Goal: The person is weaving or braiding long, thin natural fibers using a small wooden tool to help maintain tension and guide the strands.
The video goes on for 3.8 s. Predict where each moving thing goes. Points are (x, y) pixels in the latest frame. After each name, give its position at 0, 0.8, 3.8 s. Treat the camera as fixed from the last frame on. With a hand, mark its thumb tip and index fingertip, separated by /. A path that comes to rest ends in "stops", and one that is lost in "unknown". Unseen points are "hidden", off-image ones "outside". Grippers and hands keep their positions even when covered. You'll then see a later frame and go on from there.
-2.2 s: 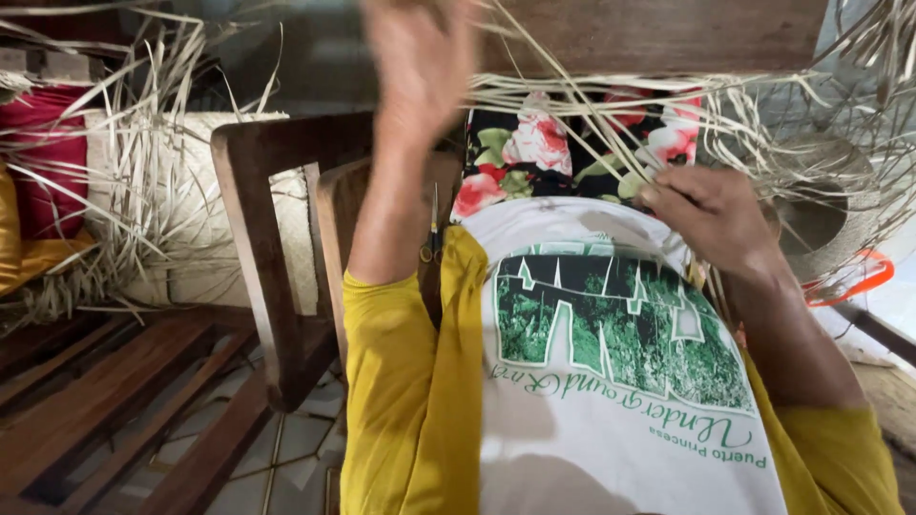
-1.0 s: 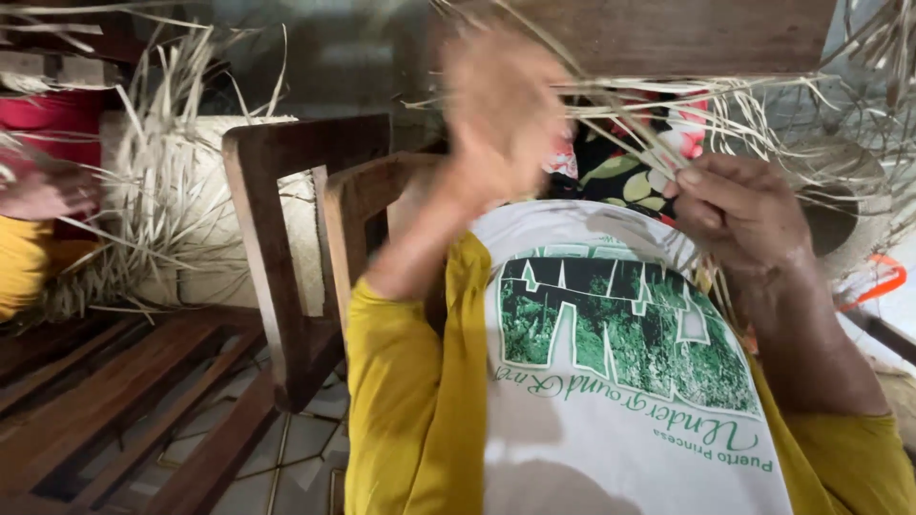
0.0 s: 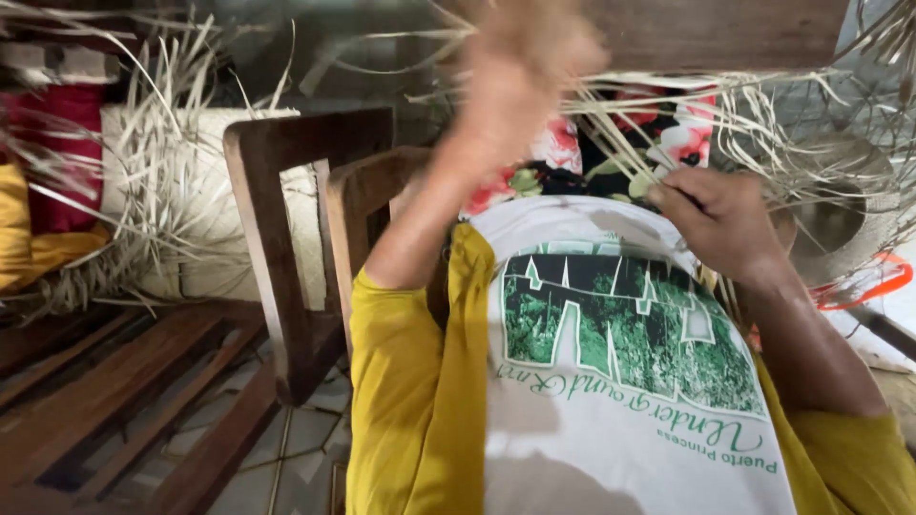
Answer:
bunch of long pale fiber strips: (615, 143) (623, 162) (626, 140)
left hand: (620, 67)/(601, 86) (544, 23)/(532, 29) (564, 48)/(535, 41)
right hand: (648, 196)/(660, 216) (690, 239)/(675, 243) (661, 196)/(672, 225)

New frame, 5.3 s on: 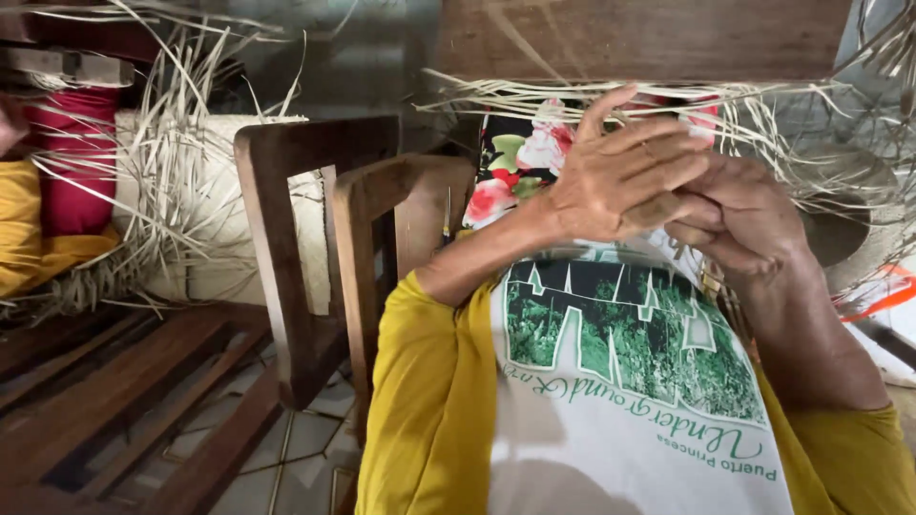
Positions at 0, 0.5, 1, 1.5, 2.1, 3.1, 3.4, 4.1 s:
flat wooden tool: hidden (529, 48) (582, 73) (625, 93) (424, 18) (505, 130) (469, 100) (498, 95)
bunch of long pale fiber strips: (551, 64) (622, 147) (655, 152) (629, 158) (757, 143) (633, 91) (597, 115) (593, 100)
left hand: (703, 197)/(704, 161) (561, 24)/(512, 3) (423, 4)/(439, 30) (623, 99)/(654, 53) (452, 23)/(454, 51) (518, 99)/(534, 103) (465, 53)/(484, 58) (524, 54)/(527, 61)
right hand: (692, 167)/(673, 185) (676, 224)/(677, 253) (707, 226)/(702, 246) (655, 201)/(667, 228) (801, 223)/(797, 242) (676, 154)/(664, 166) (663, 161)/(651, 174) (649, 145)/(639, 163)

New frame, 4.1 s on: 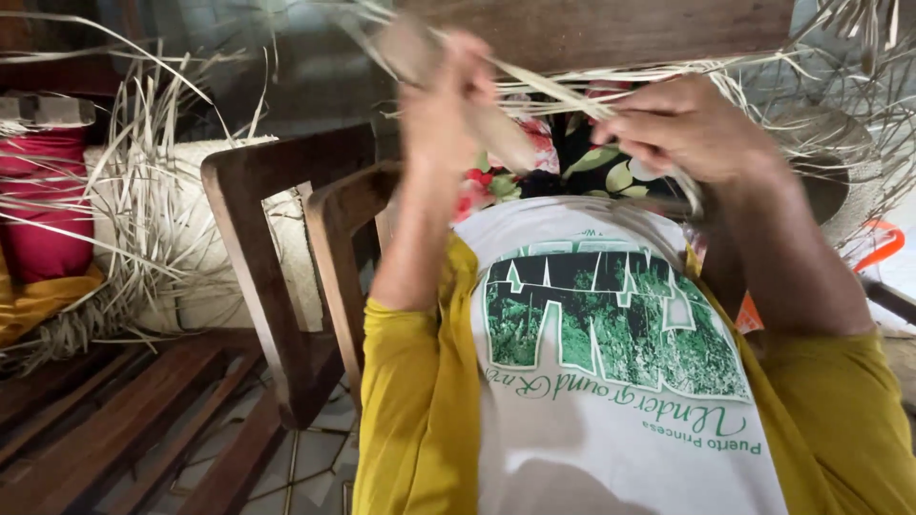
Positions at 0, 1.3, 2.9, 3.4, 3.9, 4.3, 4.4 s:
flat wooden tool: (455, 93) (507, 162) hidden (513, 89) (417, 85) (436, 107) (432, 106)
bunch of long pale fiber strips: (551, 89) (587, 79) (640, 105) (600, 119) (606, 115) (550, 122) (535, 120)
left hand: (476, 49)/(481, 55) (523, 136)/(539, 147) unknown
right hand: (612, 128)/(605, 147) (630, 101)/(637, 122) (672, 160)/(678, 202) (650, 169)/(661, 197) (752, 166)/(749, 169) (599, 103)/(584, 82) (572, 112)/(560, 79)

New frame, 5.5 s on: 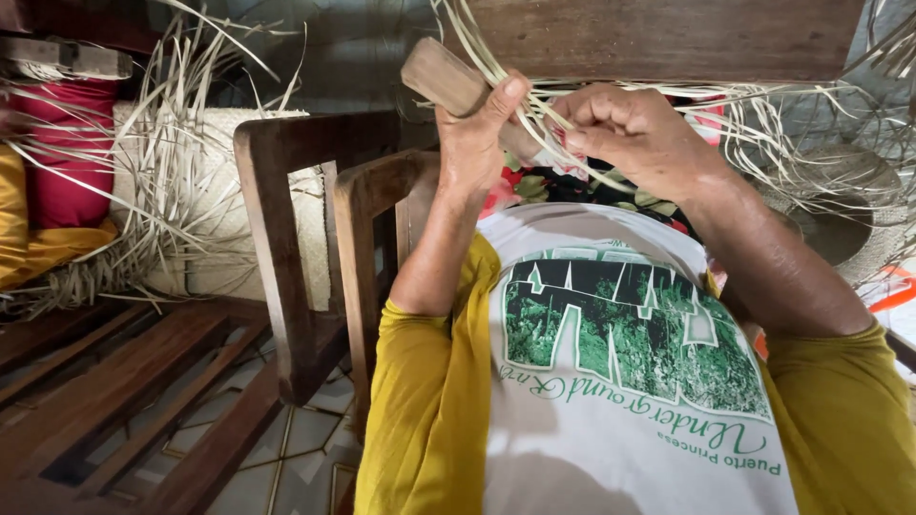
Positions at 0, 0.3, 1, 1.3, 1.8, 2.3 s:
flat wooden tool: (472, 100) (444, 83) (313, 33) (324, 26) (322, 24) (415, 24)
bunch of long pale fiber strips: (551, 136) (550, 122) (559, 98) (512, 71) (507, 62) (628, 71)
left hand: (519, 86)/(502, 75) (478, 63)/(468, 52) outside outside outside (450, 16)/(450, 5)
right hand: (568, 138)/(568, 145) (605, 150)/(593, 154) (705, 163)/(681, 151) (687, 99)/(666, 68) (616, 121)/(596, 129) (672, 115)/(686, 144)

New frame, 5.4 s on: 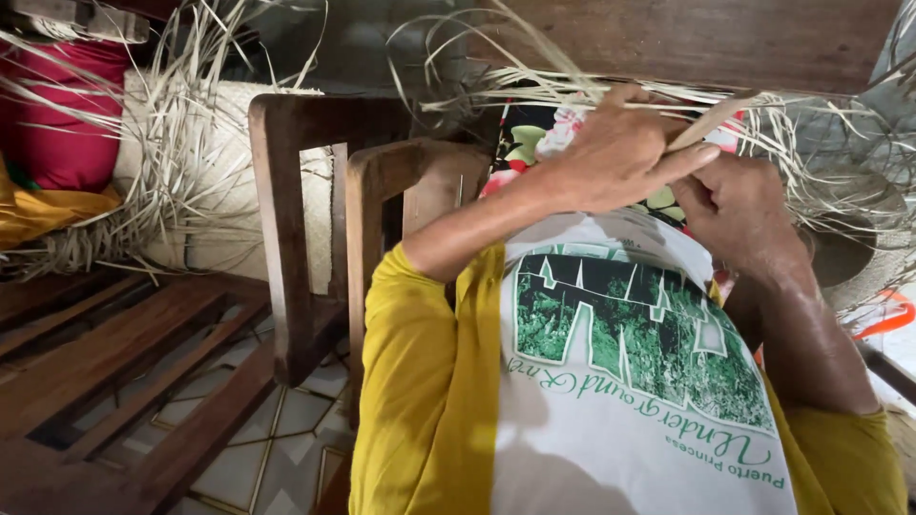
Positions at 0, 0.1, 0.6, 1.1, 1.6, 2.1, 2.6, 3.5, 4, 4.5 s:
flat wooden tool: (687, 136) (682, 140) (538, 38) (574, 65) (672, 123) (544, 50) (482, 71) (309, 75) (408, 86) (513, 97)
bunch of long pale fiber strips: (587, 89) (585, 91) (671, 210) (704, 175) (581, 94) (671, 178) (687, 181) (525, 189) (629, 131) (584, 147)
left hand: (712, 156)/(691, 150) (704, 135)/(675, 160) (556, 30)/(538, 81) (594, 68)/(577, 121) (687, 123)/(660, 143) (559, 50)/(538, 95) (515, 62)/(526, 70) (328, 65)/(319, 91) (610, 211)/(627, 161) (517, 91)/(491, 64)
right hand: (674, 174)/(694, 201) (668, 178)/(681, 207) (784, 321)/(764, 340) (865, 222)/(872, 174) (667, 161)/(676, 188) (784, 252)/(775, 255) (822, 228)/(795, 248) (696, 245)/(693, 260) (641, 173)/(629, 179) (623, 200)/(616, 212)

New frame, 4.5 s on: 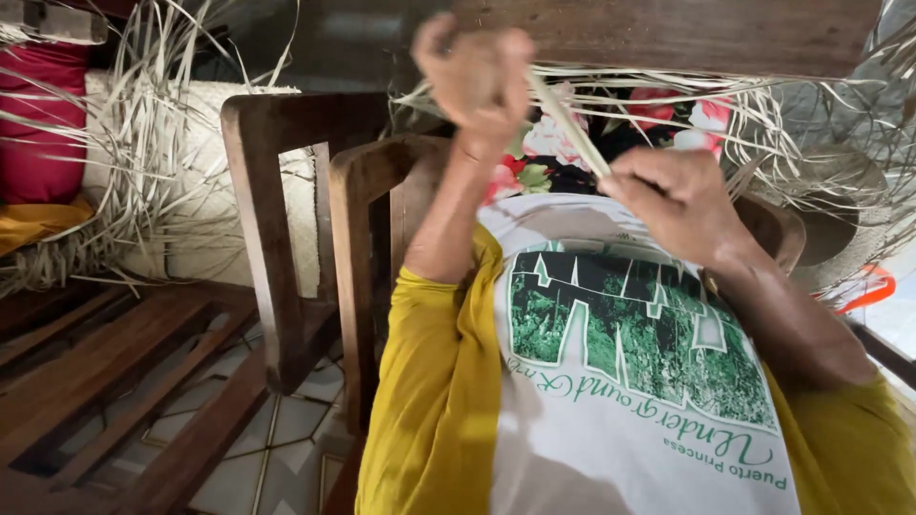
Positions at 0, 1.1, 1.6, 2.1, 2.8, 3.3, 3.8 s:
flat wooden tool: (494, 79) (658, 127) (517, 48) (525, 67) (635, 103) (511, 45) (528, 122)
bunch of long pale fiber strips: (570, 129) (546, 91) (641, 190) (640, 153) (523, 96) (628, 164) (630, 112)
left hand: (498, 71)/(469, 43) (667, 125)/(692, 77) (533, 41)/(510, 89) (547, 74)/(534, 121) (642, 101)/(632, 101) (512, 55)/(526, 7) (562, 124)/(573, 127)
right hand: (612, 183)/(605, 196) (650, 165)/(667, 196) (755, 281)/(729, 268) (878, 199)/(885, 216) (619, 149)/(634, 174) (714, 234)/(699, 241) (673, 170)/(658, 178)

